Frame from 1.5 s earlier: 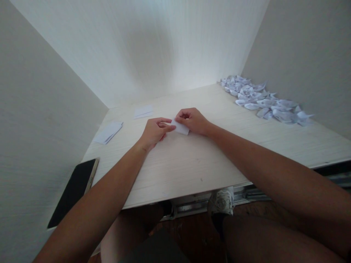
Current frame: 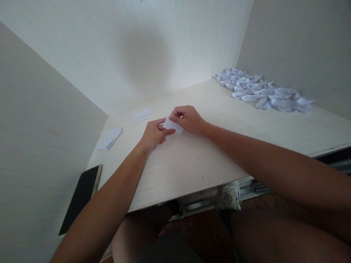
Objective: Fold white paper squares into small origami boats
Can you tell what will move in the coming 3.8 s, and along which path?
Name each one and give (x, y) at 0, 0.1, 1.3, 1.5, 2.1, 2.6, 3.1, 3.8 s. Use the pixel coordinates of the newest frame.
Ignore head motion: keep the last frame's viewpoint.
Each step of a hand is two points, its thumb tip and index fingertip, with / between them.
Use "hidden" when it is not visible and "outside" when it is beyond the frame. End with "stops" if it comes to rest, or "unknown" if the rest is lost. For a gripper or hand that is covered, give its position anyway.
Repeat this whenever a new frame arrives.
left hand: (178, 131)/(175, 123) (178, 130)/(175, 123) (182, 129)/(172, 119) (182, 129)/(171, 121) (184, 130)/(172, 121) (176, 124)/(172, 130) (172, 121)/(171, 127) (167, 118)/(167, 122)
right hand: (170, 117)/(173, 120) (170, 116)/(173, 120) (170, 112)/(172, 116) (170, 111)/(172, 116) (169, 110)/(172, 115) (171, 109)/(174, 113) (171, 111)/(174, 115) (170, 113)/(175, 116)

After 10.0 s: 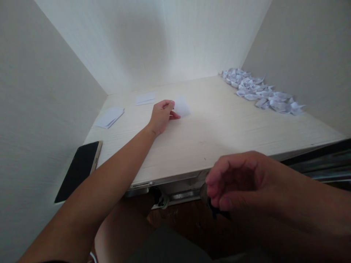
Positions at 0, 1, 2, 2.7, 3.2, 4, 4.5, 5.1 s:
white paper square: (180, 107) (189, 112) (194, 109) (196, 108) (195, 109) (195, 112) stops
left hand: (176, 102)/(176, 105) (185, 111)/(181, 105) (191, 114)/(189, 111) (193, 114)/(190, 114) (194, 112)/(189, 103) (196, 110)/(190, 106) (197, 111)/(191, 108) (197, 112)/(192, 108)
right hand: (214, 208)/(211, 194) (192, 114)/(200, 110) (195, 114)/(195, 112) (195, 110)/(199, 116) (196, 110)/(200, 115) (196, 111)/(197, 107) stops

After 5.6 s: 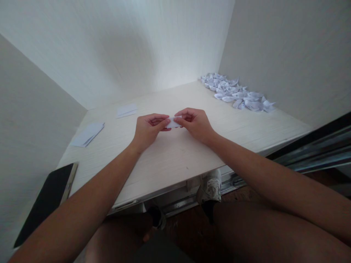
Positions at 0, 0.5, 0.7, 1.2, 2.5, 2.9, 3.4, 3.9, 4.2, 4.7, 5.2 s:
left hand: (173, 120)/(169, 118) (172, 121)/(168, 115) (171, 119)/(167, 116) (172, 120)/(168, 118) (173, 123)/(170, 121) (175, 125)/(172, 121) (175, 125)/(171, 120) (176, 123)/(171, 123) (175, 123)/(170, 124) (176, 125)/(169, 119) (179, 126)/(171, 118)
right hand: (173, 119)/(174, 117) (173, 119)/(175, 116) (173, 119)/(175, 115) (173, 119)/(175, 116) (172, 123)/(173, 123) (172, 124)/(176, 128) (175, 121)/(177, 125) stops

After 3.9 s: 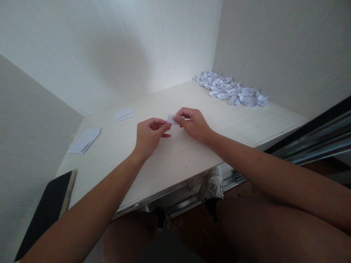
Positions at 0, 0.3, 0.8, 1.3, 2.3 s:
left hand: (172, 124)/(167, 124) (172, 124)/(167, 124) (173, 126)/(165, 120) (176, 126)/(168, 119) (181, 126)/(174, 114)

